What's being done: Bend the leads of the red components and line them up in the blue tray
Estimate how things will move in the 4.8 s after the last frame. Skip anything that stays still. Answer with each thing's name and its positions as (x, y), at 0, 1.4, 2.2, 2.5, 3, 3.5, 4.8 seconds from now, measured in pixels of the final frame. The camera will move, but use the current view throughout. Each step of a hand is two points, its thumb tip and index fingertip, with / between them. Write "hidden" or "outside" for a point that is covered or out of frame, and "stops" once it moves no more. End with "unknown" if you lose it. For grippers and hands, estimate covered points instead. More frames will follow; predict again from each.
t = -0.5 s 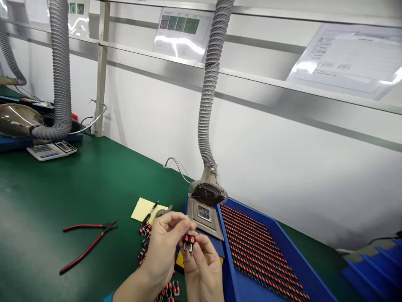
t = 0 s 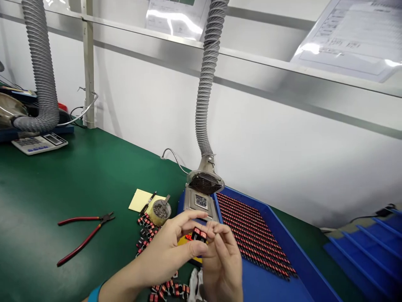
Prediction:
red and black coil components: (200, 235) (189, 236) (199, 251) (200, 253) (198, 252) (188, 241) (184, 248)
left hand: (209, 245)/(208, 215) (201, 245)/(199, 212) (208, 270)/(211, 228) (206, 275)/(214, 233) (206, 271)/(218, 237) (206, 241)/(207, 250) (203, 244)/(203, 258)

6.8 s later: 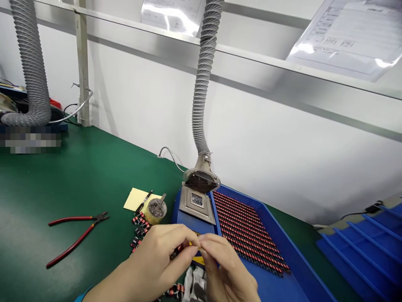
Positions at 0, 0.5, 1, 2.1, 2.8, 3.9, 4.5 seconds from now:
red and black coil components: hidden hidden hidden hidden hidden (187, 230) (175, 236)
left hand: (194, 243)/(197, 256) (196, 245)/(198, 258) (197, 248)/(199, 262) (197, 246)/(200, 259) (194, 244)/(198, 259) (198, 240)/(200, 218) (164, 193)/(165, 198)
right hand: (202, 248)/(199, 249) (203, 249)/(201, 251) (203, 253)/(202, 254) (207, 247)/(202, 257) (213, 241)/(206, 268) (194, 236)/(192, 222) (182, 238)/(182, 234)

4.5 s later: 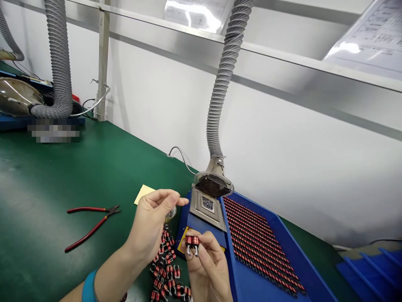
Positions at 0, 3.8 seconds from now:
red and black coil components: (192, 242) (251, 246)
left hand: (185, 197)/(185, 201) (191, 218)/(187, 213)
right hand: (201, 245)/(200, 241) (257, 251)/(251, 241)

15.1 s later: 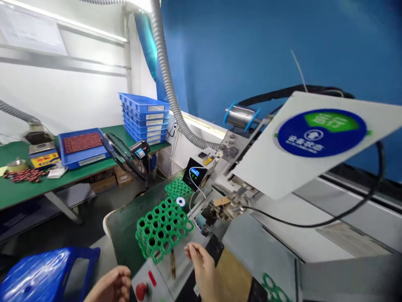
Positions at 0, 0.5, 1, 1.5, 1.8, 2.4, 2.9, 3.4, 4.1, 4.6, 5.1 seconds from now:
thin white solder feed tube: (197, 186) (197, 186) (207, 178) (205, 183) (209, 181) (210, 184) (210, 181) (209, 181) (204, 193) (206, 180) (214, 184)
right hand: (192, 244)/(187, 247) (195, 183)/(202, 180) (215, 164)/(212, 164) (215, 165)/(214, 167) (217, 162)/(215, 164) (216, 162)/(215, 166) (216, 163)/(216, 166) (216, 162)/(215, 164) (216, 162)/(215, 164) stops

